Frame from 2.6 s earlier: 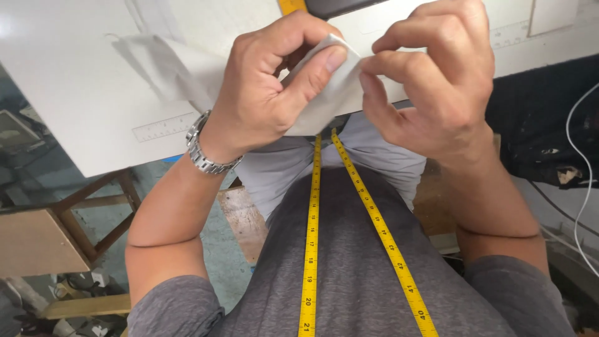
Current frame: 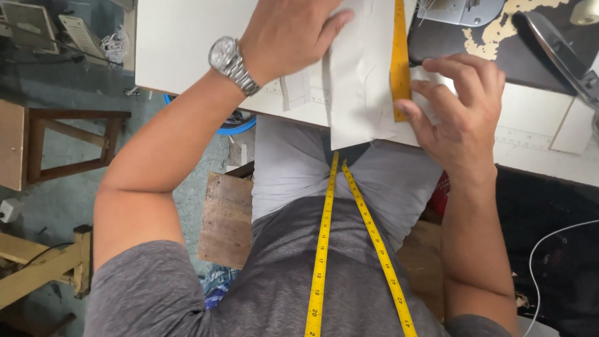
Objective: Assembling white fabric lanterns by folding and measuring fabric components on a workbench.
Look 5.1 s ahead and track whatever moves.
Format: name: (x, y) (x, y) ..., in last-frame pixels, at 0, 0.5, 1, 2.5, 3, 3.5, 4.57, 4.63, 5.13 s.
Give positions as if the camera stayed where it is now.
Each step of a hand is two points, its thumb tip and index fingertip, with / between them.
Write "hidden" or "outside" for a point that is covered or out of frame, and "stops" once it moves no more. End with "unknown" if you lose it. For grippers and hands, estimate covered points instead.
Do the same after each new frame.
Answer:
wide white fabric strip: hidden hidden (374, 89) (402, 72) (387, 55) (398, 66) (387, 31) (386, 30) (351, 48)
right hand: (397, 103)/(418, 87) (368, 151)/(355, 144) (431, 200)/(431, 180) (424, 40)/(420, 55) (381, 138)/(385, 132) (419, 96)/(417, 99) (400, 60)/(411, 65) (390, 85)/(411, 60) (417, 159)/(417, 133)

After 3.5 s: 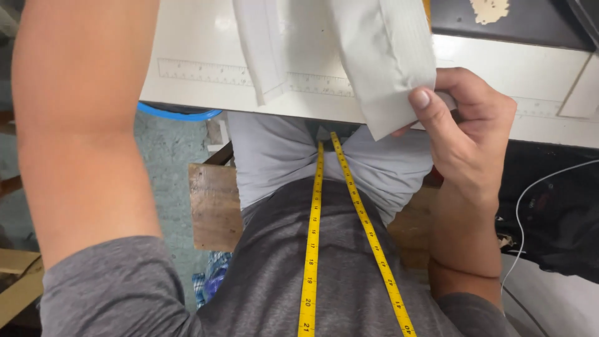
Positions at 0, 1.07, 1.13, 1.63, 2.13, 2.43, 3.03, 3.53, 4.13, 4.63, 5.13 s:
wide white fabric strip: (386, 51) (372, 23) (372, 25) (326, 34) (364, 65) (378, 75) (337, 264) (381, 172) (391, 166) (391, 141) (393, 151)
right hand: (413, 90)/(409, 88) (391, 56)/(404, 59) (381, 92)/(404, 54) (414, 158)/(411, 127) (436, 154)/(432, 133) (430, 158)/(434, 138) (325, 231)/(290, 207) (405, 178)/(417, 198) (387, 186)/(401, 181) (443, 167)/(439, 169) (396, 173)/(405, 170)

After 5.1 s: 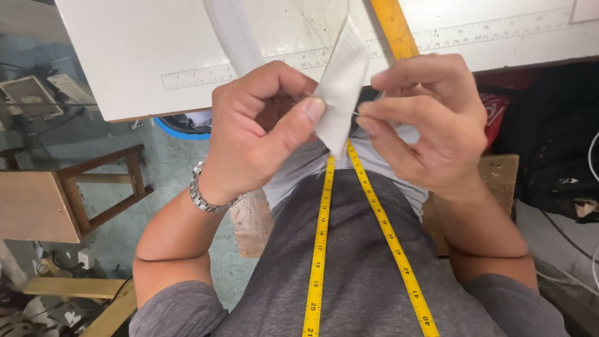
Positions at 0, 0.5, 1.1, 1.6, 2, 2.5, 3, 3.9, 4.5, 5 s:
wide white fabric strip: (342, 84) (321, 78) (406, 133) (374, 136) (371, 128) (379, 135) (363, 139) (374, 127) (381, 134) (394, 146)
left hand: (321, 103)/(319, 109) (296, 109)/(300, 101) (371, 138)/(367, 137) (367, 126)/(346, 148) (355, 132)/(345, 137) (345, 141)/(341, 139) (358, 170)/(349, 134) (357, 141)/(352, 103) (358, 144)/(347, 102) (359, 148)/(352, 102)
right hand: (362, 113)/(370, 108) (308, 146)/(344, 78) (427, 134)/(413, 138) (371, 146)/(379, 137) (351, 141)/(363, 137) (350, 149)/(354, 146) (351, 153)/(361, 150) (373, 136)/(377, 136) (394, 143)/(402, 129) (386, 165)/(383, 170)

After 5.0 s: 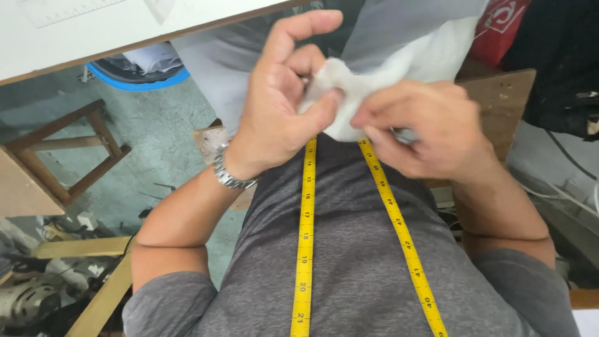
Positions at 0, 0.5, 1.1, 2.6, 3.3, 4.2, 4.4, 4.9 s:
wide white fabric strip: (388, 77) outside outside outside outside outside (369, 62) (361, 28)
right hand: (378, 104)/(374, 111) outside outside outside/(291, 4) (277, 28)/(285, 31) (365, 43)/outside (404, 79)/(380, 61) (385, 19)/(371, 40)

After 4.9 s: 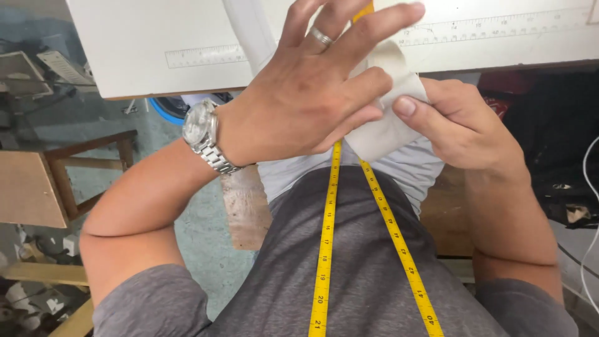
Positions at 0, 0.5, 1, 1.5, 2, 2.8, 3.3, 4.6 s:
wide white fabric strip: (386, 108) (388, 116) (370, 70) (354, 57) (352, 53) (345, 37) (396, 33) (356, 90)
left hand: (379, 105)/(367, 88) (344, 169)/(340, 128) (361, 68)/(364, 48) (362, 64)/(367, 63) (358, 65)/(317, 109) (341, 69)/(335, 59) (336, 66)/(345, 43) (376, 103)/(376, 107)
right hand: (401, 105)/(390, 116) (408, 107)/(405, 130) (405, 102)/(435, 49) (417, 53)/(449, 35) (444, 74)/(450, 77) (442, 84)/(441, 96) (424, 56)/(429, 75) (435, 143)/(448, 140)

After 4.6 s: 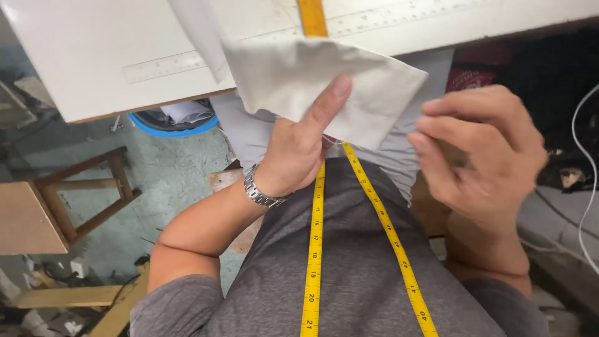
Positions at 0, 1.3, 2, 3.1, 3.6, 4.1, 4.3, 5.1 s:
wide white fabric strip: (323, 84) (320, 33) (360, 59) (384, 79) (364, 90) (345, 87) (340, 90) (336, 98)
yellow-orange ruler: (312, 17) (327, 96) (277, 26) stops
left hand: (343, 95)/(346, 99) (332, 96)/(314, 39) (308, 16)/outside (345, 173)/(341, 133) (361, 115)/(371, 123) (358, 113)/(357, 147) (359, 112)/(359, 143) (335, 119)/(343, 127)
right hand: (405, 130)/(417, 125) (396, 82)/(393, 74) (393, 95)/(375, 73) (402, 91)/(389, 101) (394, 106)/(424, 58) (402, 82)/(408, 85) (392, 87)/(396, 92) (430, 124)/(388, 71)

